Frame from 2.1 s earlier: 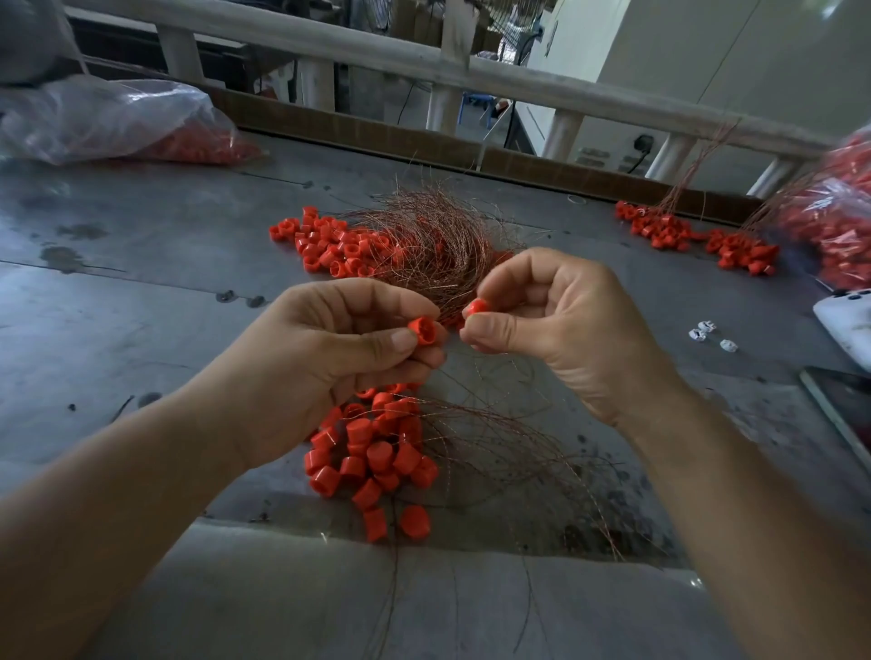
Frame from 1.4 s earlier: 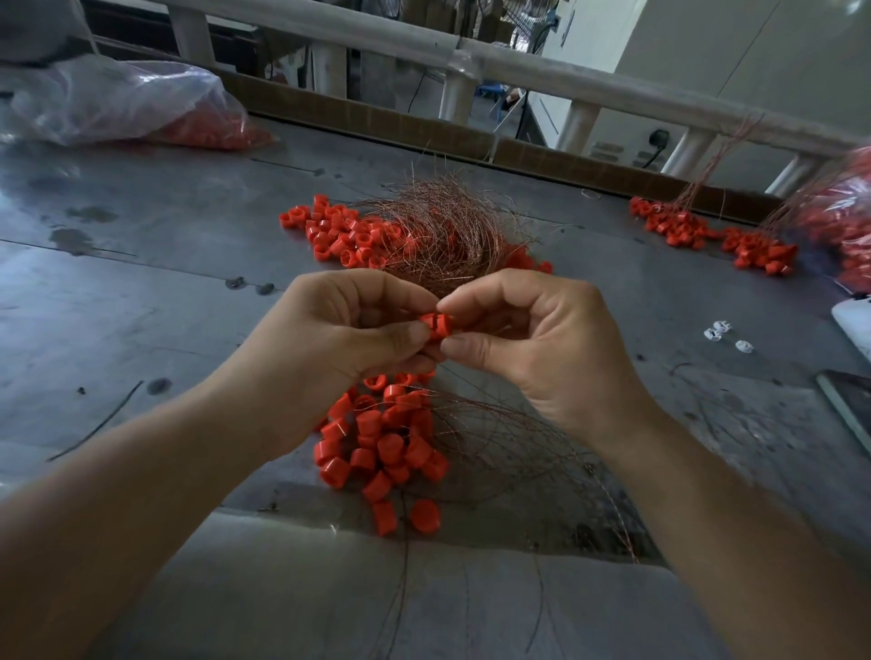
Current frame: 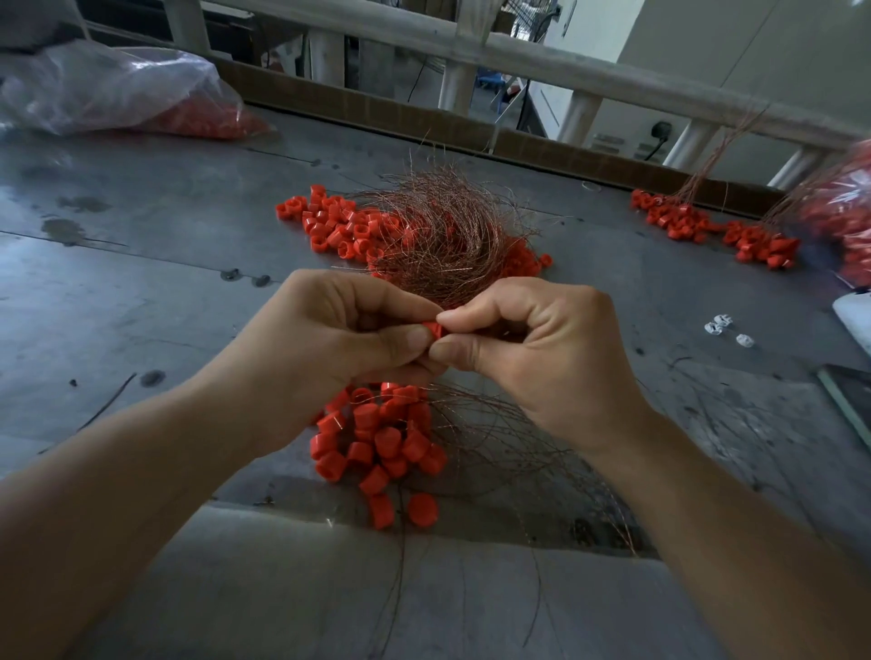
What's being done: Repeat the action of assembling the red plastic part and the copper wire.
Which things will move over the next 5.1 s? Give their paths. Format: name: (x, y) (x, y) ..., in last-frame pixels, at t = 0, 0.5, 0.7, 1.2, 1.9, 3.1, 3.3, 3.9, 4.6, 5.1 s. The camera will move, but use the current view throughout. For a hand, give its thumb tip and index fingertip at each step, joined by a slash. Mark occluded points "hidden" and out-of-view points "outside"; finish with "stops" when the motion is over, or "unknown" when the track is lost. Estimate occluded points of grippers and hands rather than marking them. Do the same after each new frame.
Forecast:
red plastic cap: (430, 331) (435, 330) (435, 333) (443, 349) hidden (335, 423) stops
thin copper wire: hidden hidden hidden hidden hidden (484, 416) (513, 404) stops
red plastic cap: hidden hidden hidden hidden hidden hidden hidden (324, 284) (306, 271) (290, 260)
left hand: (424, 356)/(458, 333) (429, 353)/(468, 321) (429, 356)/(470, 328) (488, 376)/(490, 302) (464, 373)/(490, 294) (319, 276)/(341, 258) (306, 272)/(333, 227) (316, 286)/(351, 241) (305, 278)/(328, 265) (299, 269)/(322, 233)
right hand: (421, 345)/(429, 311) (428, 338)/(438, 314) (423, 345)/(433, 321) (419, 354)/(416, 343) (420, 359)/(415, 349) (432, 386)/(434, 392) (436, 355)/(456, 365) (548, 225)/(547, 254) (566, 275)/(566, 283) (522, 349)/(531, 337)

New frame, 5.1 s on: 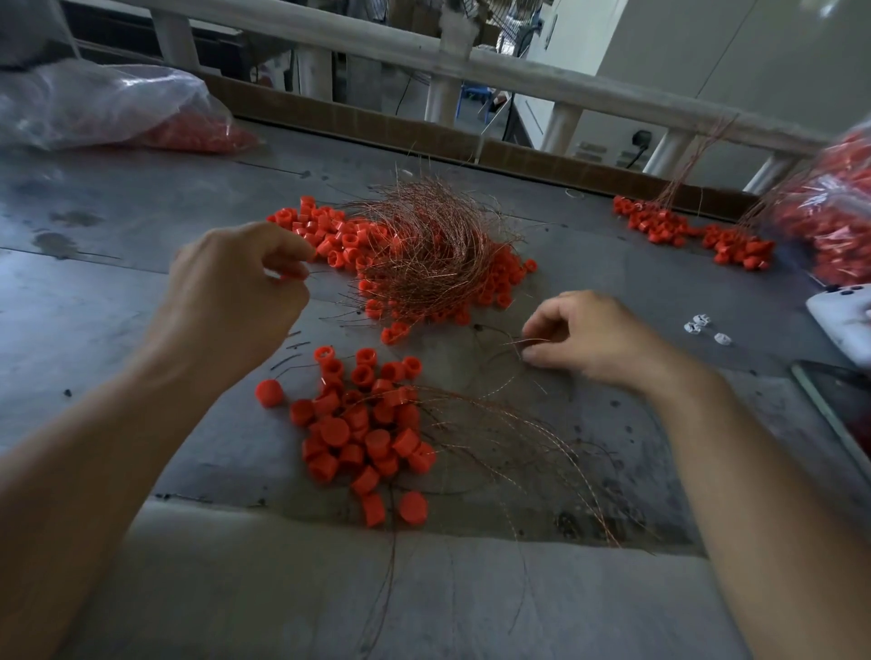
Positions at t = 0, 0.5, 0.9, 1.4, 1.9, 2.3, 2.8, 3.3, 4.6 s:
red plastic cap: (286, 274) hidden hidden hidden (403, 325) (399, 329) (390, 317) (407, 312) (428, 290)
thin copper wire: (509, 344) (525, 287) (515, 256) (455, 277) (436, 306) (429, 309) (440, 306) (449, 297) (458, 295)
left hand: (294, 282)/(317, 246) (284, 265)/(308, 237) (351, 270)/(370, 250) (382, 313)/(398, 285) (408, 317)/(418, 326) (406, 322)/(412, 332) (418, 360)/(432, 303) (427, 353)/(441, 305) (411, 319)/(445, 265)
right hand: (513, 355)/(521, 343) (559, 277)/(552, 283) (553, 246)/(547, 249) (500, 270)/(494, 272) (456, 301)/(450, 301) (443, 311)/(434, 299) (454, 292)/(466, 299) (461, 278)/(467, 289) (462, 290)/(468, 304)

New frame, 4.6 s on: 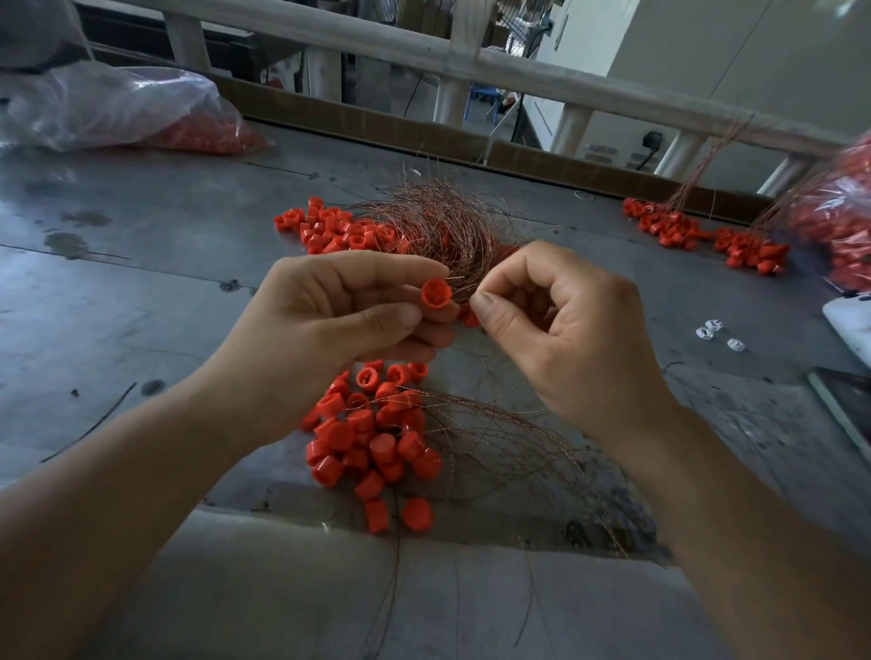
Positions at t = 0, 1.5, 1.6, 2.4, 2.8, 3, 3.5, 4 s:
red plastic cap: (435, 293) (439, 321) (440, 321) (448, 327) (439, 323) (434, 317) (427, 315) (426, 322)
thin copper wire: (465, 298) (506, 352) (508, 353) (517, 356) (507, 351) (494, 359) hidden hidden
small red plastic insert: hidden hidden hidden (574, 284) (517, 272) (474, 290) (449, 307) (438, 322)
left hand: (418, 321)/(452, 267) (434, 350)/(453, 321) (443, 355)/(453, 321) (454, 354)/(465, 330) (430, 346)/(457, 326) (424, 339)/(451, 317) stops
right hand: (469, 293)/(475, 307) (523, 296)/(535, 319) (530, 294)/(541, 312) (573, 282)/(563, 281) (519, 272)/(500, 258) (480, 300)/(454, 275) (436, 324)/(436, 291) (427, 332)/(420, 301)

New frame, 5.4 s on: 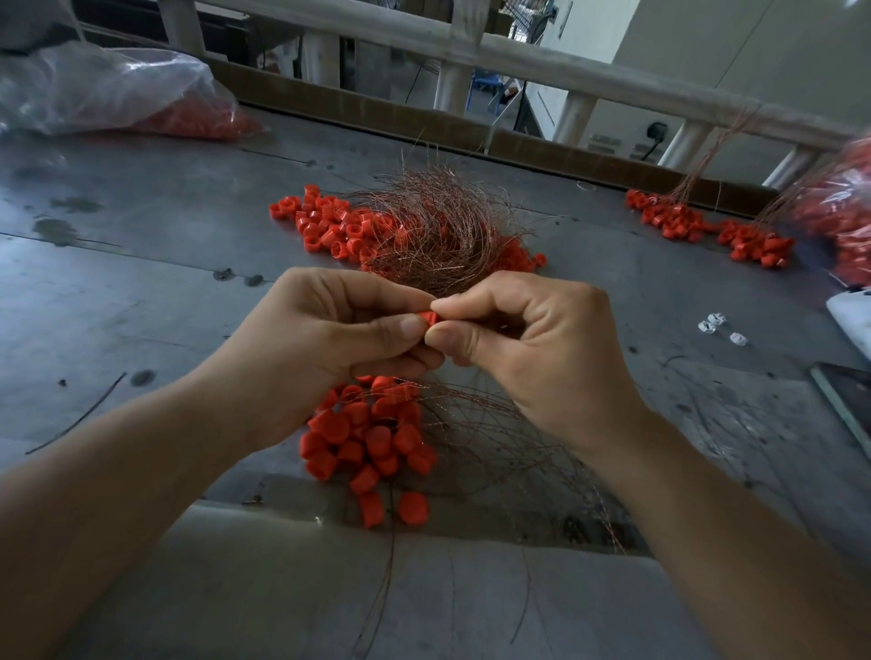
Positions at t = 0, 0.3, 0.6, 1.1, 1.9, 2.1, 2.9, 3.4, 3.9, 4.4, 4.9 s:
red plastic cap: (426, 320) (431, 323) (433, 322) (442, 332) (434, 332) (399, 302) hidden hidden (358, 381) stops
thin copper wire: hidden hidden hidden hidden hidden (451, 402) (472, 350) (468, 391) stops
left hand: (422, 340)/(459, 312) (426, 338)/(463, 312) (421, 344)/(461, 295) (480, 344)/(468, 253) (448, 328)/(459, 258) (405, 276)/(441, 235) (387, 343)/(393, 307) (406, 391)/(413, 372) (360, 262)/(352, 280) (302, 245)/(281, 191) (315, 268)/(325, 228)
right hand: (420, 330)/(421, 303) (420, 330)/(428, 304) (423, 330)/(409, 286) (421, 333)/(419, 341) (397, 354)/(402, 307) (420, 317)/(404, 295) (477, 320)/(490, 332) (468, 377)/(487, 389) (466, 352)/(488, 363) (460, 323)/(479, 342) (464, 319)/(478, 337)

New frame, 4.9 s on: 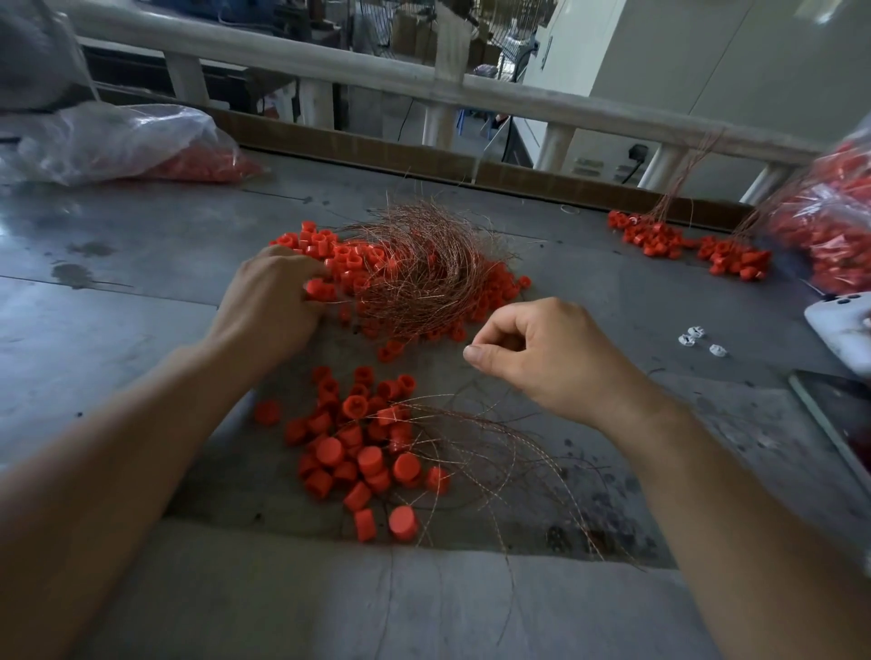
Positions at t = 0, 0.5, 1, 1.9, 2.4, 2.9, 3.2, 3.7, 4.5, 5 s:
red plastic cap: (317, 288) (334, 259) (420, 365) (423, 365) (425, 367) (425, 368) (425, 366) (414, 341) (421, 344) (419, 334)
thin copper wire: hidden hidden hidden hidden (426, 304) (443, 315) (465, 285) (512, 282) (458, 328) (455, 329)
left hand: (317, 301)/(325, 264) (349, 277)/(365, 265) (434, 374)/(458, 362) (437, 374)/(459, 358) (438, 375)/(459, 356) (441, 379)/(460, 359) (440, 377)/(461, 354) (430, 372)/(445, 320) (429, 370)/(461, 324) (423, 364)/(448, 320)
right hand: (455, 345)/(469, 361) (486, 324)/(495, 340) (458, 285)/(449, 271) (458, 273)/(450, 262) (454, 299)/(443, 285) (466, 329)/(456, 313) (470, 285)/(466, 267) (469, 249)/(450, 226) (450, 334)/(453, 320) (448, 331)/(456, 313)

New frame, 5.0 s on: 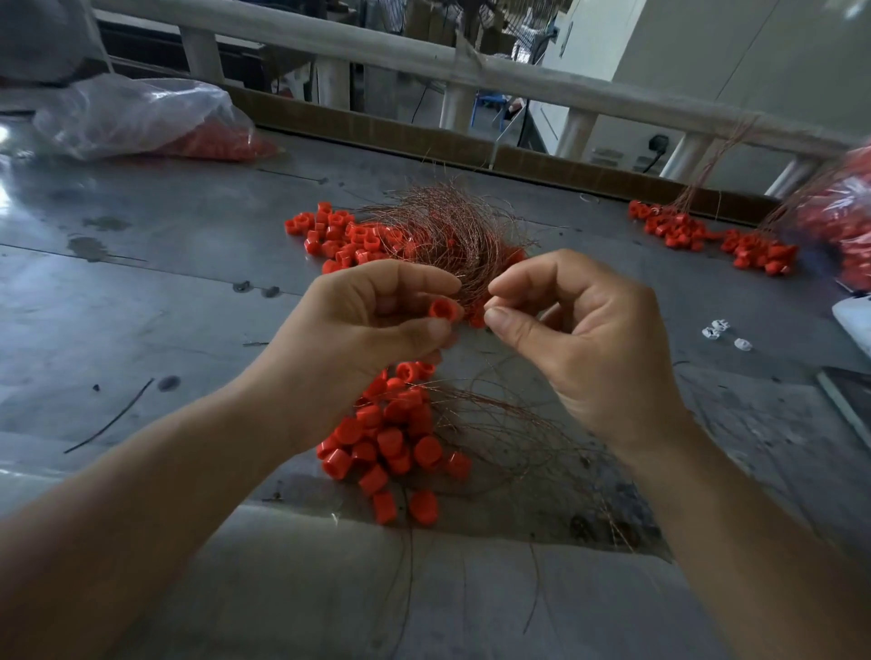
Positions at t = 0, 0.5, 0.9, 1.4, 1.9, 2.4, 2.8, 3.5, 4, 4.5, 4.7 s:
red plastic cap: (445, 312) (456, 319) (460, 321) (456, 310) (467, 314) (467, 329) (469, 334) (467, 336) (460, 335) (456, 331) (452, 333)
thin copper wire: (482, 308) (477, 316) (482, 318) (487, 313) (495, 329) (516, 361) (530, 360) (527, 362) (515, 360) hidden hidden
small red plastic insert: hidden hidden hidden hidden hidden hidden hidden hidden (491, 309) (470, 328) (467, 332)
left hand: (450, 342)/(475, 299) (453, 360)/(492, 305) (449, 353)/(489, 294) (442, 341)/(476, 291) (450, 341)/(492, 306) (454, 355)/(494, 327) (455, 358)/(493, 328) (454, 358)/(494, 329) (452, 354)/(490, 318) (453, 356)/(479, 336) (450, 356)/(470, 329)
right hand: (473, 311)/(485, 290) (464, 325)/(486, 303) (466, 324)/(487, 305) (470, 324)/(489, 311) (460, 357)/(496, 318) (537, 299)/(550, 286) (533, 312)/(534, 314) (500, 307)/(503, 307) (486, 325)/(483, 291) (461, 349)/(456, 305) (457, 350)/(453, 310)

